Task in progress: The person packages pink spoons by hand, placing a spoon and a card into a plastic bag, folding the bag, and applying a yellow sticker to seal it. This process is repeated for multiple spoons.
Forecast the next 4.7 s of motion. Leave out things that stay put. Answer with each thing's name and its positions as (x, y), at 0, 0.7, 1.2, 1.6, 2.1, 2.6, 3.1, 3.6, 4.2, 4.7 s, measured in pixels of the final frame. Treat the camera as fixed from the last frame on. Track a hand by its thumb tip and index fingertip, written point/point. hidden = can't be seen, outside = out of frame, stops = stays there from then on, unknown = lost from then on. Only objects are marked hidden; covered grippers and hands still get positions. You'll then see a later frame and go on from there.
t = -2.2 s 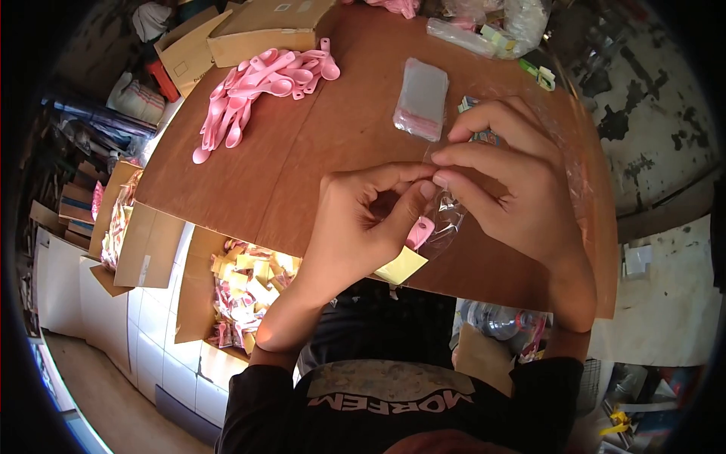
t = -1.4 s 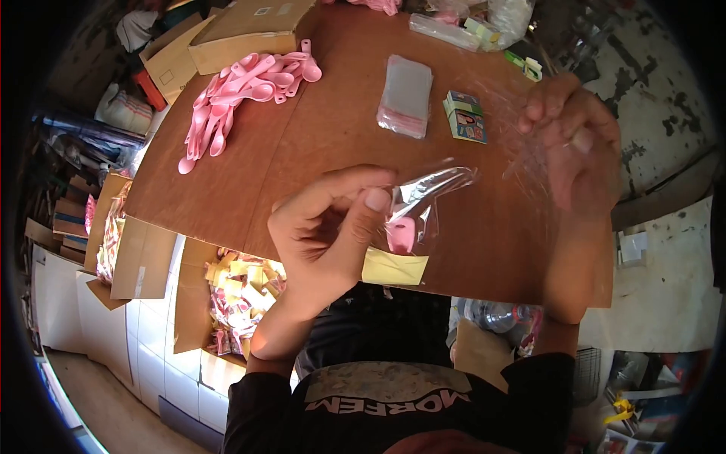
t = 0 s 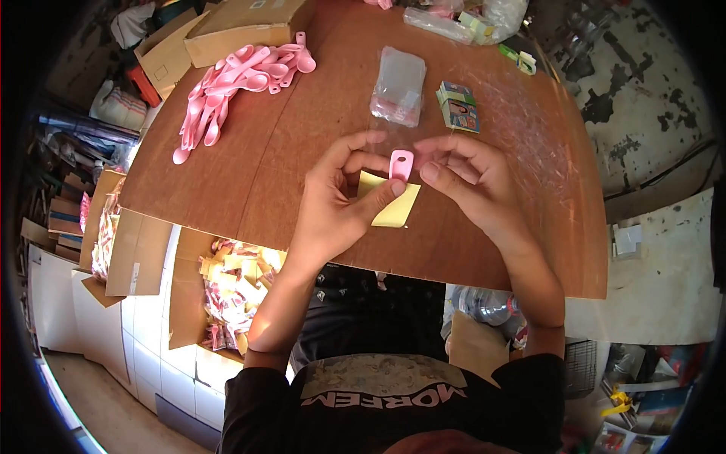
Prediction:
clear plastic bag: (395, 176) (397, 190) (389, 216) (388, 219) (371, 219) (238, 308) hidden hidden hidden hidden
pink plastic spoon: (400, 169) (404, 183) (394, 195) (392, 200) (381, 199) hidden hidden hidden hidden hidden
printed card with yellow back: (391, 204) (393, 219) (387, 236) (384, 236) (369, 237) (239, 310) hidden hidden hidden hidden
clear plastic bag: hidden hidden hidden hidden hidden hidden (391, 86) (398, 87) (399, 140) (380, 186)
left hand: (401, 184)/(385, 137) (370, 164)/(378, 155) (363, 180)/(371, 162) (360, 191)/(371, 183) (357, 197)/(355, 178) (232, 300)/(214, 277) (200, 250)/(184, 239) (357, 141)/(363, 124) (370, 145)/(372, 132) (369, 154)/(370, 142)
right hand: (426, 167)/(418, 153) (428, 174)/(423, 160) (427, 184)/(419, 181) (430, 195)/(416, 195) (403, 220)/(404, 199) (409, 209)/(404, 221) (412, 132)/(429, 142) (408, 93)/(412, 95) (461, 121)/(464, 116) (486, 107)/(487, 104)

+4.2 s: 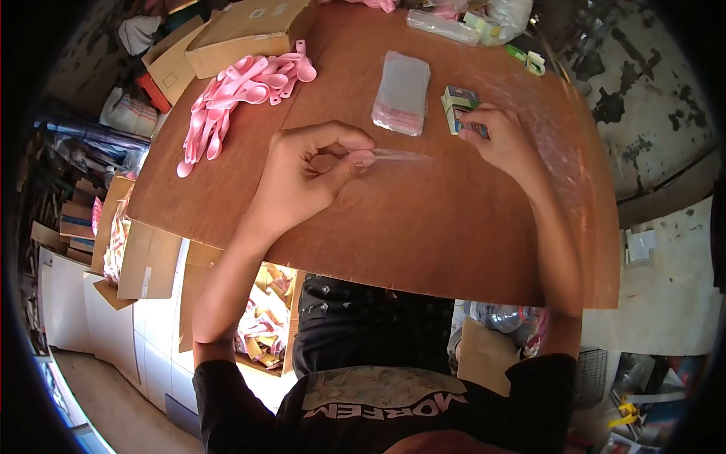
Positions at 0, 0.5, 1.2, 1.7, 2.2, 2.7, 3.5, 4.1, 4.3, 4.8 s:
clear plastic bag: (391, 157) (371, 206) (376, 186) (365, 221) (382, 208) (393, 179) (247, 203) (249, 209) (251, 214) (249, 220)
printed card with yellow back: (465, 111) (469, 112) (405, 140) (399, 156) (381, 218) (378, 193) (210, 202) (213, 206) (214, 210) (219, 212)
pink plastic spoon: hidden hidden hidden hidden hidden hidden (276, 68) (301, 112) (317, 145) (333, 161)
left hand: (363, 161)/(366, 148) (362, 171)/(364, 158) (375, 177)/(374, 156) (379, 174)/(373, 149) (391, 185)/(388, 159) (403, 195)/(385, 142) (206, 186)/(218, 165) (215, 190)/(220, 168) (217, 193)/(220, 172) (214, 199)/(229, 174)
right hand: (465, 129)/(468, 123) (491, 114)/(491, 110) (443, 120)/(442, 114) (428, 134)/(429, 126) (414, 181)/(401, 174) (420, 190)/(406, 183) (305, 111)/(303, 100) (317, 152)/(316, 133) (327, 190)/(324, 180) (348, 152)/(336, 149)

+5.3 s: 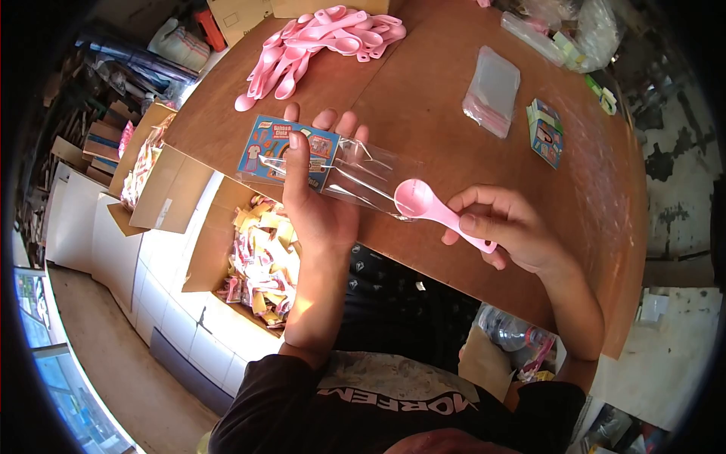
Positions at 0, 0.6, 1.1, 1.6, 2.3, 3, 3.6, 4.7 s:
clear plastic bag: (329, 168) (418, 176) (585, 178) (516, 179) (546, 218) (574, 252) (532, 218) (585, 211)
printed card with yellow back: (288, 154) (370, 150) (557, 178) (495, 187) (516, 238) (537, 275) (498, 247) (559, 218)
pink plastic spoon: (440, 212) (438, 193) (587, 184) (527, 186) (547, 236) (574, 279) (522, 235) (598, 217)
left hand: (288, 138)/(300, 108) (413, 149)/(394, 112) (443, 138)/(472, 152) (532, 187)/(530, 131) (535, 180)/(536, 175) (543, 224)/(551, 209) (500, 176)/(505, 145) (533, 190)/(483, 79)
right hand: (460, 222)/(450, 216) (483, 221)/(462, 163) (630, 162)/(632, 146) (549, 158)/(547, 156) (564, 189)/(568, 172) (621, 217)/(608, 216) (627, 167)/(629, 162) (614, 192)/(612, 181)

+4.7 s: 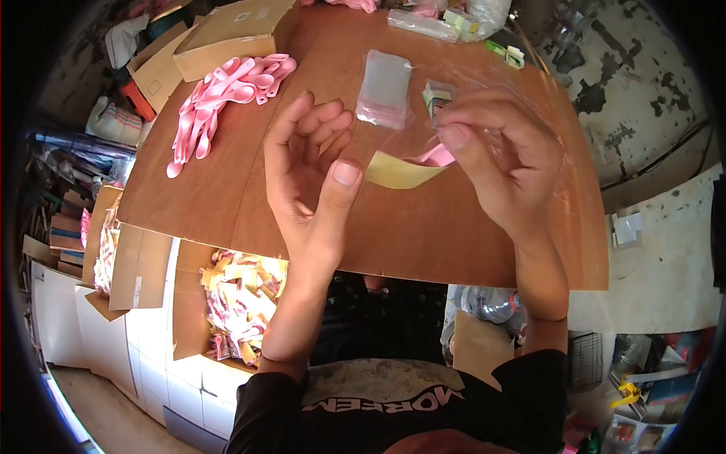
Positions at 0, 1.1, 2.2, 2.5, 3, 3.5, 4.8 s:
clear plastic bag: (425, 157) (369, 157) (355, 191) (358, 193) (355, 193) (349, 192) hidden
printed card with yellow back: (399, 173) (370, 192) (356, 204) (356, 205) (354, 205) (349, 204) hidden
pink plastic spoon: (437, 155) (384, 160) (366, 169) (368, 170) (367, 172) (362, 171) hidden
left hand: (352, 160)/(304, 94) (348, 160)/(349, 151) (324, 175)/(331, 163) (324, 176)/(333, 167) (331, 176)/(331, 166) (321, 170)/(312, 147) (205, 278)/(188, 276)
right hand: (448, 126)/(446, 118) (395, 147)/(382, 148) (385, 163)/(374, 163) (391, 164)/(376, 164) (384, 177)/(373, 166) (375, 185)/(368, 163) (470, 257)/(480, 221)

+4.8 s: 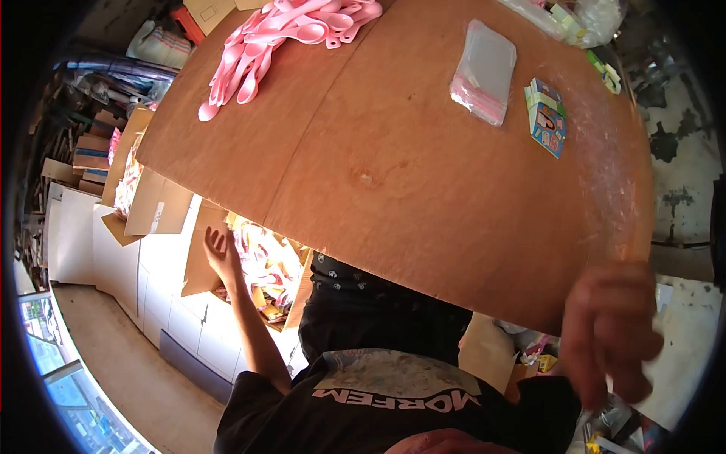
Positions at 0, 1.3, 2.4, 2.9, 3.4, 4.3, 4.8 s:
clear plastic bag: (484, 72) (484, 72) (488, 169) (484, 200) (459, 213) (507, 219) (398, 186)
printed card with yellow back: hidden hidden (604, 114) (559, 151) (540, 160) (475, 240) (343, 165)
left hand: (229, 232)/(210, 226) (460, 116)/(470, 74) (489, 166)/(485, 158) (497, 188)/(493, 182) (485, 188)/(486, 182) (519, 249)/(533, 197) (277, 193)/(419, 146)
right hand: (568, 379)/(595, 347) (533, 89)/(534, 83) (640, 132)/(637, 118) (610, 157)/(604, 144) (587, 158)/(582, 145) (523, 277)/(510, 234) (428, 216)/(400, 192)

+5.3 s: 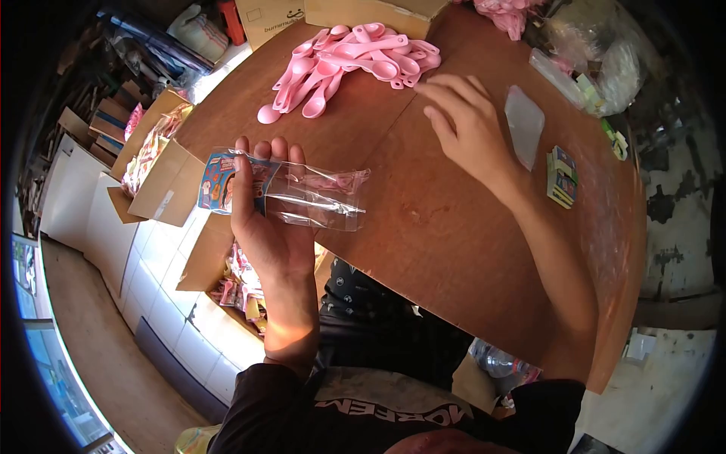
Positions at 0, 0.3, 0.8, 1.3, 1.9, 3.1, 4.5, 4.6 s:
clear plastic bag: (295, 192) (313, 201) (354, 214) (351, 224) (363, 203) (454, 203) (557, 269) (558, 264)
printed card with yellow back: (235, 183) (251, 185) (293, 190) (289, 203) (310, 178) (403, 186) (537, 306) (539, 305)
pink plastic spoon: hidden hidden (415, 76) (467, 173) (449, 184) (485, 201) (557, 276) (555, 279)
left hand: (235, 165)/(252, 139) (256, 169)/(269, 143) (308, 176)/(315, 144) (296, 190)/(304, 152) (316, 156)/(325, 125) (442, 176)/(410, 133) (572, 244)/(576, 221) (573, 239)/(572, 222)
right hand: (436, 107)/(424, 87) (423, 70)/(421, 64) (420, 98)/(412, 84) (469, 209)/(463, 201) (484, 195)/(481, 182) (523, 216)/(530, 206) (585, 251)/(582, 245) (599, 244)/(600, 232)

